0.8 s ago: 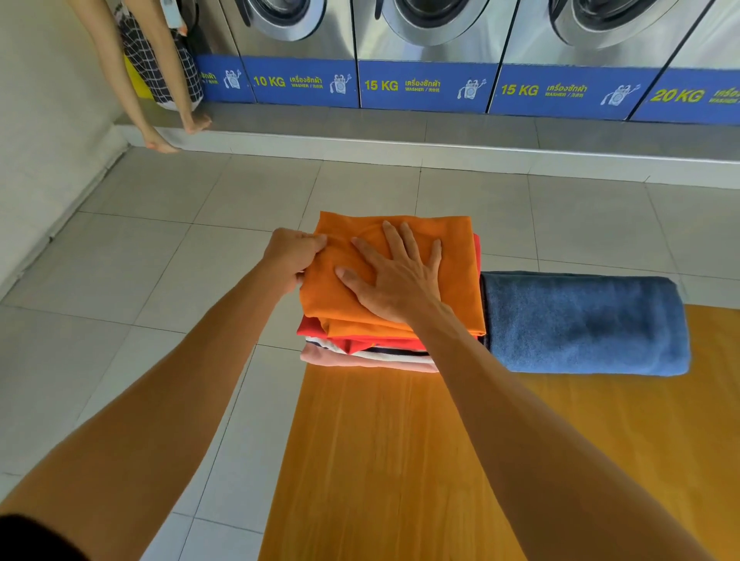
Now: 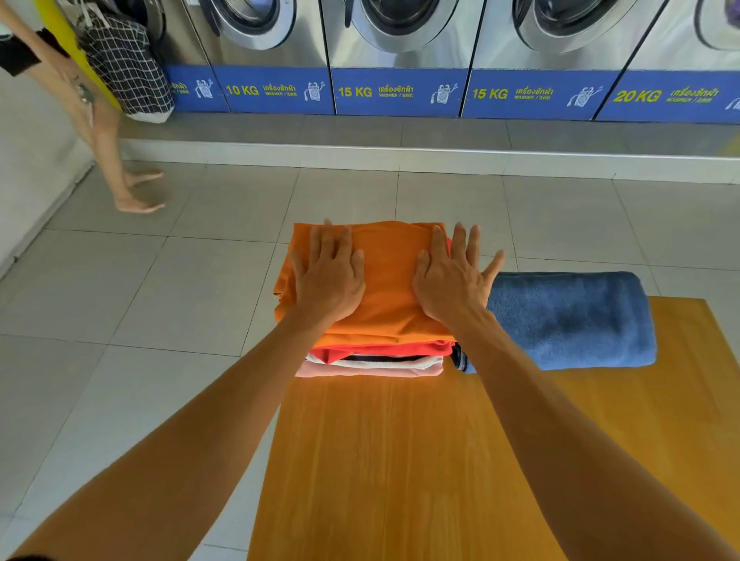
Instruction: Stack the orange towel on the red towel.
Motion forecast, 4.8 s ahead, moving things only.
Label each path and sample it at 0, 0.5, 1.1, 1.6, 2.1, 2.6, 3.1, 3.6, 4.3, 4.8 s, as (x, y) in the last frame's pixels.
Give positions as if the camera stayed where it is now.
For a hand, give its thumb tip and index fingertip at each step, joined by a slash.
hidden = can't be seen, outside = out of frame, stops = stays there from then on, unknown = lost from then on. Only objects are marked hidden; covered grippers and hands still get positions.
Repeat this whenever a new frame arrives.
left hand: (363, 250)/(346, 222) (391, 265)/(372, 231) (396, 267)/(376, 232) (396, 268)/(378, 232) (396, 267)/(377, 232) (452, 259)/(439, 227) (425, 244)/(415, 217) (306, 258)/(286, 289) (302, 310)/(301, 315) (291, 297)/(284, 321)
right hand: (424, 249)/(439, 223) (432, 231)/(447, 247) (429, 213)/(445, 251) (442, 232)/(444, 250) (433, 294)/(452, 322) (447, 327)/(444, 356) (490, 310)/(496, 344) (352, 262)/(366, 232) (353, 262)/(366, 230) (427, 302)/(454, 295)

